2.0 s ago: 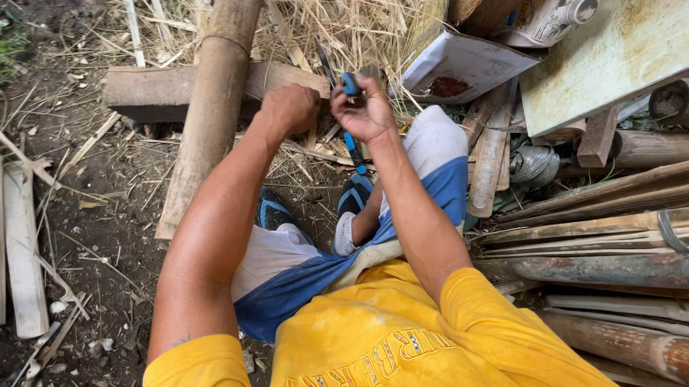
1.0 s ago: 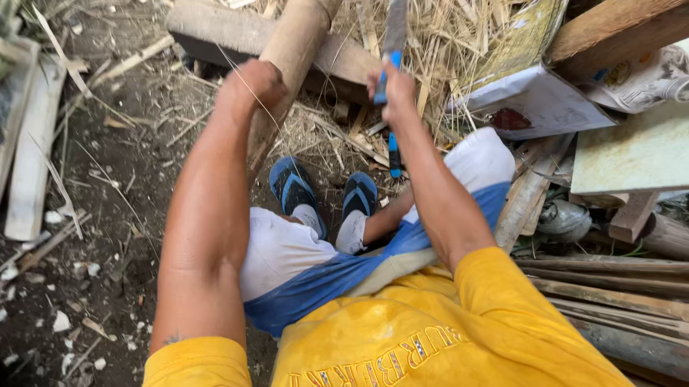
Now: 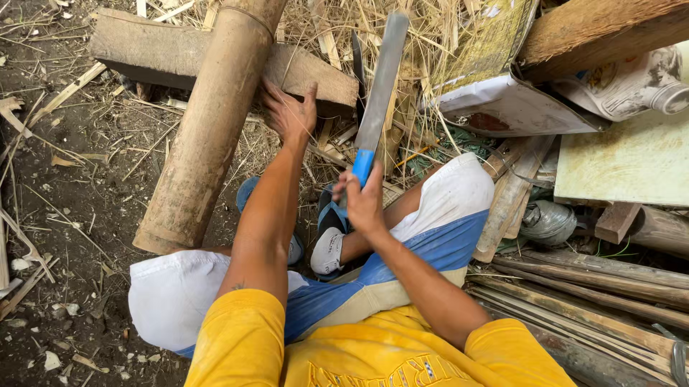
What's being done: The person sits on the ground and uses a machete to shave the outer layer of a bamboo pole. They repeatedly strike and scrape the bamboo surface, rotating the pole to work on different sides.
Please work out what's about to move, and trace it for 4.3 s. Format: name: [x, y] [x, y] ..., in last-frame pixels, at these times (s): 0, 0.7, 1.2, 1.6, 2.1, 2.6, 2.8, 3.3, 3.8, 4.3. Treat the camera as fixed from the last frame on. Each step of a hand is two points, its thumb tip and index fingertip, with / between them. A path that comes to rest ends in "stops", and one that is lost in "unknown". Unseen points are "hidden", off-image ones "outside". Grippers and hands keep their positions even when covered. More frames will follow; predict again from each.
blue-handled machete: [378, 102] [340, 76] [413, 63] [382, 72] [346, 86] [297, 80] [263, 77] [264, 91] [241, 100] [243, 93]
thick bamboo pole: [223, 97] [223, 97] [223, 97] [223, 97] [221, 92] [217, 131] [196, 141] [205, 160] [190, 170] [179, 177]
left hand: [311, 82]/[261, 74] [294, 126]/[284, 128] [323, 22]/outside [276, 88]/[266, 78] [245, 127]/[200, 84] [243, 157]/[217, 121] [232, 165]/[214, 135] [215, 209]/[214, 182] [239, 229]/[199, 186] [218, 230]/[193, 190]
right hand: [350, 174]/[356, 164] [352, 139]/[361, 135] [383, 133]/[390, 126] [380, 141]/[390, 131] [357, 145]/[366, 139] [326, 134]/[338, 120] [314, 135]/[326, 116] [305, 135]/[314, 114] [284, 135]/[299, 119] [291, 112]/[297, 101]

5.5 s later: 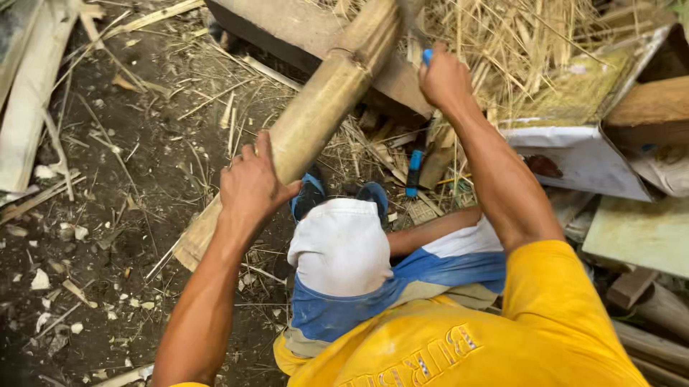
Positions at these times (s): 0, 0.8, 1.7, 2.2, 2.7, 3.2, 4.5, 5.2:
blue-handled machete: [413, 19] [338, 63] [321, 92] [369, 61] [315, 89] [335, 76] [354, 60] [329, 75]
thick bamboo pole: [315, 111] [311, 113] [310, 115] [307, 109] [286, 127] [285, 122] [292, 114] [293, 124]
left hand: [298, 189]/[255, 131] [304, 179]/[260, 122] [298, 180]/[258, 122] [283, 166]/[261, 116] [287, 189]/[240, 127] [285, 194]/[240, 132] [287, 185]/[243, 128] [288, 188]/[248, 121]
right hand: [419, 69]/[427, 60] [383, 108]/[387, 98] [392, 106]/[389, 113] [386, 109]/[402, 92] [351, 124]/[359, 105] [371, 104]/[377, 98] [364, 95]/[373, 84] [363, 114]/[366, 98]

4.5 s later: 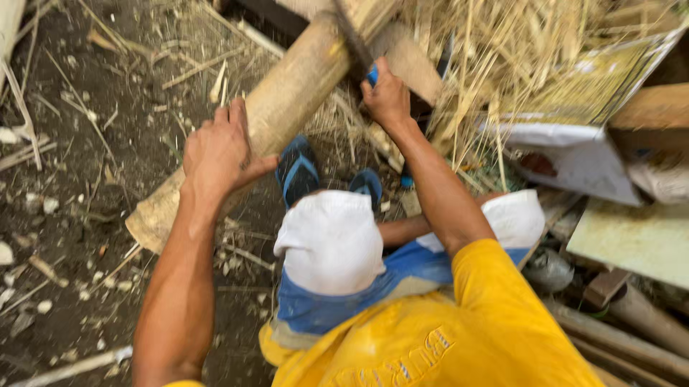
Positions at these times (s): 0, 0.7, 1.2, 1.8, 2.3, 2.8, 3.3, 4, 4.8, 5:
blue-handled machete: [354, 43] [329, 56] [289, 86] [360, 40] [295, 77] [276, 101] [424, 18] [378, 38] [300, 90] [342, 41]
thick bamboo pole: [289, 95] [290, 104] [291, 116] [294, 101] [292, 114] [292, 120] [298, 101] [298, 90] [292, 117] [304, 107]
left hand: [280, 169]/[235, 106] [281, 172]/[242, 99] [294, 182]/[246, 105] [291, 163]/[246, 109] [296, 164]/[248, 121] [291, 160]/[245, 107] [289, 157]/[251, 120] [285, 150]/[253, 110] [287, 182]/[242, 125] [292, 183]/[248, 128]
right hand: [362, 81]/[372, 70] [361, 100]/[366, 84] [368, 113]/[369, 106] [369, 78]/[382, 70] [364, 109]/[369, 101] [360, 95]/[363, 98] [413, 48]/[420, 42] [400, 68]/[404, 56] [368, 99]/[372, 95] [385, 84]/[387, 68]

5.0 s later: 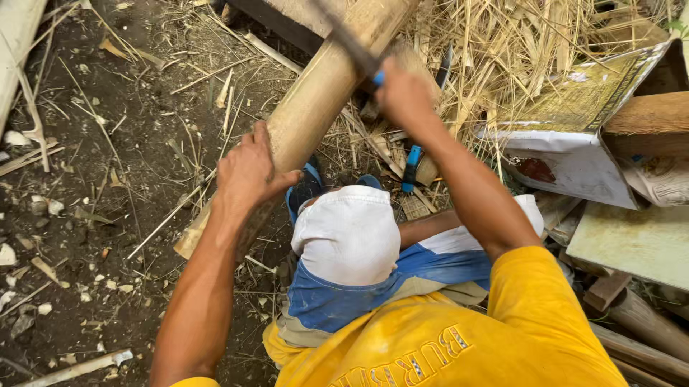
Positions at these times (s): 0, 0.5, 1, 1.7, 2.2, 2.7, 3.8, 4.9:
blue-handled machete: [347, 43] [347, 54] [312, 84] [336, 62] [321, 69] [323, 91] [407, 49] [412, 42]
thick bamboo pole: [310, 105] [310, 110] [308, 115] [312, 104] [310, 108] [308, 113] [322, 97] [329, 103]
left hand: [297, 178]/[255, 125] [300, 181]/[258, 121] [299, 181]/[261, 119] [286, 171]/[258, 112] [292, 169]/[263, 112] [291, 162]/[264, 107] [291, 148]/[279, 118] [312, 176]/[281, 107]
right hand: [388, 85]/[390, 70] [384, 103]/[387, 89] [380, 109]/[379, 105] [379, 115]/[383, 100] [380, 114]/[380, 100] [386, 100]/[384, 99] [416, 106]/[429, 90] [424, 73]/[425, 64]

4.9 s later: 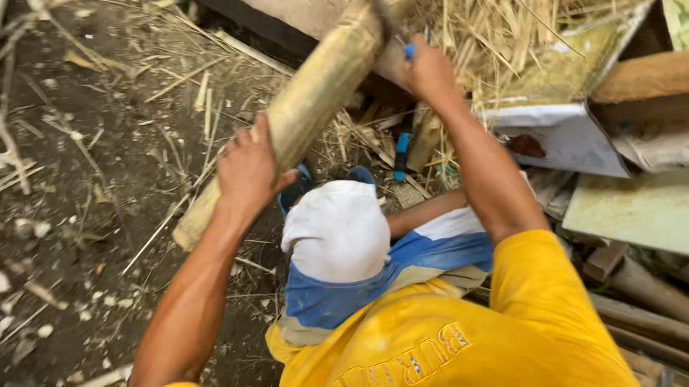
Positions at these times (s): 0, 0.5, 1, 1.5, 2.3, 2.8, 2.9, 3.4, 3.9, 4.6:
blue-handled machete: [391, 24] [354, 33] [392, 28] [363, 42] [348, 39] [445, 4] [433, 6] outside [352, 19] outside
thick bamboo pole: [310, 99] [316, 97] [302, 112] [242, 143] [272, 142] [273, 143] [274, 143] [273, 137] stops
left hand: [301, 175]/[261, 107] [303, 176]/[263, 111] [284, 194]/[245, 142] [299, 133]/[261, 69] [284, 175]/[236, 135] [289, 175]/[241, 135] [289, 177]/[242, 137] [283, 171]/[240, 129] [273, 171]/[236, 130] [283, 170]/[243, 129]
right hand: [406, 56]/[407, 46] [403, 70]/[400, 66] [423, 78]/[436, 62] [390, 96]/[406, 82] [372, 81]/[380, 70] [438, 23]/[446, 14] [428, 31]/[438, 22] [433, 21]/[442, 5] [386, 54]/[386, 40] [422, 39]/[426, 36]

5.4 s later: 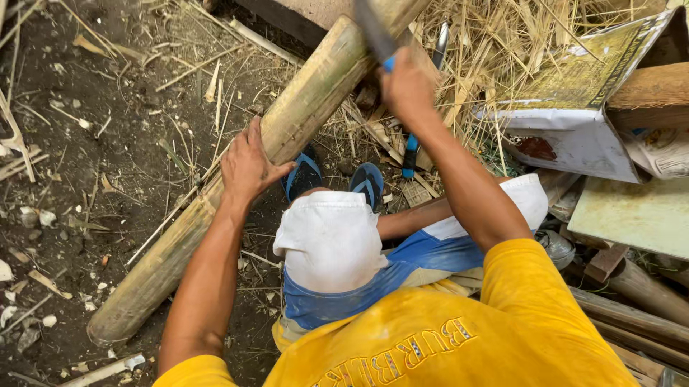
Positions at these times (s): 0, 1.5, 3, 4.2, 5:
blue-handled machete: [374, 30] [298, 61] [393, 24] [414, 19] [388, 19]
left hand: [292, 169]/[252, 117] [280, 160]/[250, 116] [278, 156]/[250, 112] [305, 164]/[269, 112] [291, 161]/[260, 109]
right hand: [387, 74]/[397, 68] [363, 89]/[366, 83] [412, 42]/[416, 35] [431, 46]/[433, 27] [376, 65]/[381, 49]

